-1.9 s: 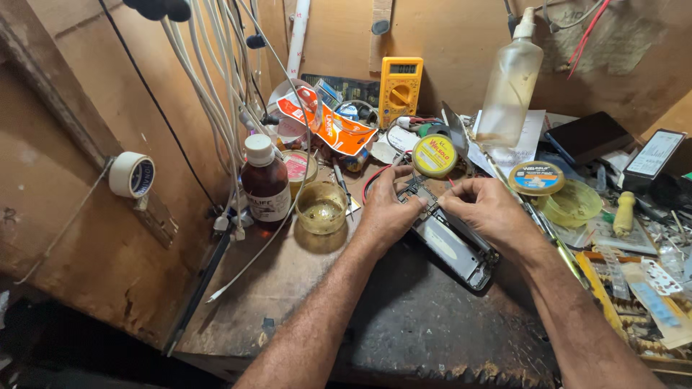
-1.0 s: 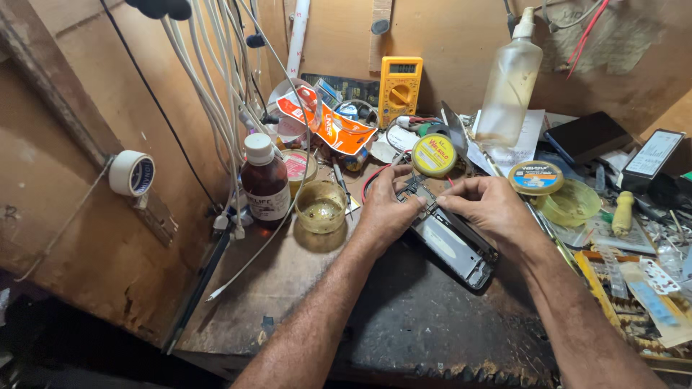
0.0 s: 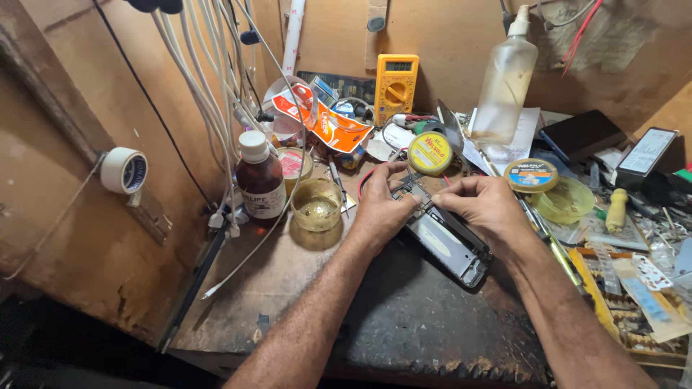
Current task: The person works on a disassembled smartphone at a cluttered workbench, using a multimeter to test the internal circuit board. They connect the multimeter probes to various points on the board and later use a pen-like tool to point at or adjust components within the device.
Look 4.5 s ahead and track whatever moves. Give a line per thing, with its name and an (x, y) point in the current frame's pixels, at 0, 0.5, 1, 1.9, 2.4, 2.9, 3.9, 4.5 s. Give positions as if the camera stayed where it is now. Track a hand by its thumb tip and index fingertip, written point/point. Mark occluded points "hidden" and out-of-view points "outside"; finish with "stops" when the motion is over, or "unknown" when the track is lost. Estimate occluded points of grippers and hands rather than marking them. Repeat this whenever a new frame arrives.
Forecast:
black tweezers: (206, 265) (206, 265) (206, 265) (206, 265) (206, 265) hidden hidden (206, 285)
left hand: (418, 198)/(404, 164) (419, 198)/(404, 168) (411, 190)/(397, 165) (345, 227)/(348, 184) (209, 307)/(204, 283) (216, 298)/(213, 280) (198, 281)/(210, 257) (209, 333)/(196, 291)
right hand: (437, 199)/(437, 197) (455, 188)/(451, 188) (430, 251)/(453, 202) (414, 243)/(430, 210) (236, 296)/(237, 269) (267, 290)/(268, 257) (278, 283)/(282, 255) (274, 294)/(276, 270)

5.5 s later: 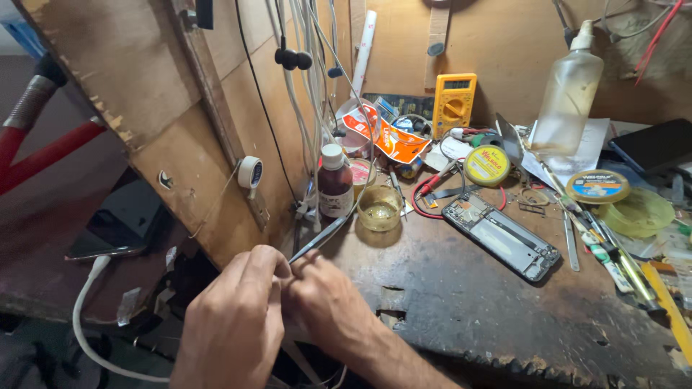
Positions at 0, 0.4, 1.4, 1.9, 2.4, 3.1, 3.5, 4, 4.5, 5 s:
black tweezers: (317, 240) (369, 246) (559, 192) (582, 189) (572, 195) (555, 191) (552, 193) stops
left hand: (276, 289)/(276, 270) (306, 281)/(305, 270) (486, 204)/(485, 203) (445, 228)/(449, 227) (452, 220)/(461, 200) (469, 208)/(461, 176) (465, 205)/(457, 176) stops
right hand: (287, 309)/(287, 300) (334, 284)/(329, 260) (524, 197)/(514, 200) (556, 189)/(544, 190) (537, 197)/(536, 196) (527, 198)/(525, 195) stops

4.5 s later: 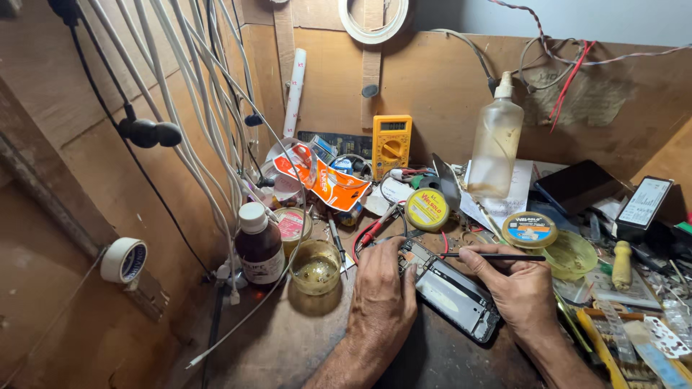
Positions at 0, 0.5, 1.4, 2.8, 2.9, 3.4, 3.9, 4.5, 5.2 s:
left hand: (409, 266)/(401, 238) (409, 269)/(402, 239) (411, 273)/(406, 242) (422, 292)/(427, 250) (422, 293)/(427, 250) (420, 295)/(427, 250) (420, 298)/(426, 251) (406, 285)/(409, 243) (406, 288)/(413, 247)

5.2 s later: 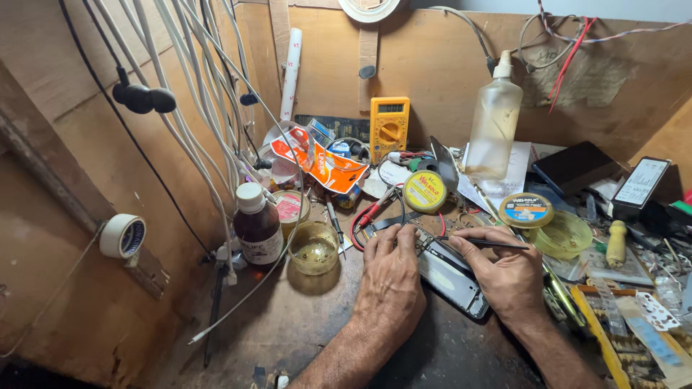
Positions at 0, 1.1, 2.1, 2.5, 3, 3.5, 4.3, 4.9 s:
black tweezers: (482, 243) (482, 242) (503, 235) (501, 236) (501, 237) (495, 236) (465, 216) (448, 219)
left hand: (404, 268)/(411, 227) (418, 274)/(423, 229) (422, 267)/(433, 232) (419, 270)/(431, 237) (421, 269)/(432, 236) (421, 268)/(433, 237) (417, 275)/(428, 234) (409, 266)/(417, 224)
right hand: (457, 245)/(458, 235) (456, 244)/(457, 233) (474, 231)/(474, 227) (475, 231)/(474, 226) (474, 232)/(471, 225) (467, 236)/(469, 223) (454, 220)/(455, 225) (437, 237)/(449, 241)

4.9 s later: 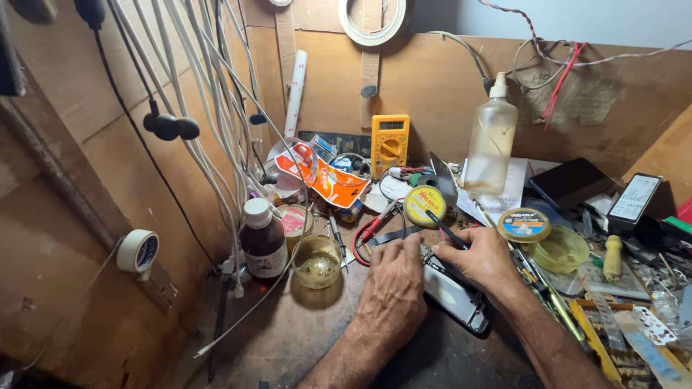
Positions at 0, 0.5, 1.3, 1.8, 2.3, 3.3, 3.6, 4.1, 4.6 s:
black tweezers: (448, 232) (447, 230) (441, 230) (453, 257) (454, 258) (465, 235) (427, 215) (418, 205) (438, 186)
left hand: (410, 279)/(418, 237) (404, 277)/(413, 237) (402, 279)/(413, 245) (409, 277)/(401, 234) (397, 256)/(392, 236) (413, 240)/(411, 222) (413, 243)/(413, 224) (414, 244)/(413, 225) (414, 246)/(411, 230)
right hand: (437, 250)/(448, 254) (434, 251)/(442, 252) (435, 252)/(443, 251) (428, 289)/(461, 252) (424, 301)/(463, 255) (448, 250)/(454, 242) (420, 234)/(425, 219) (416, 220)/(422, 211) (427, 199)/(427, 201)

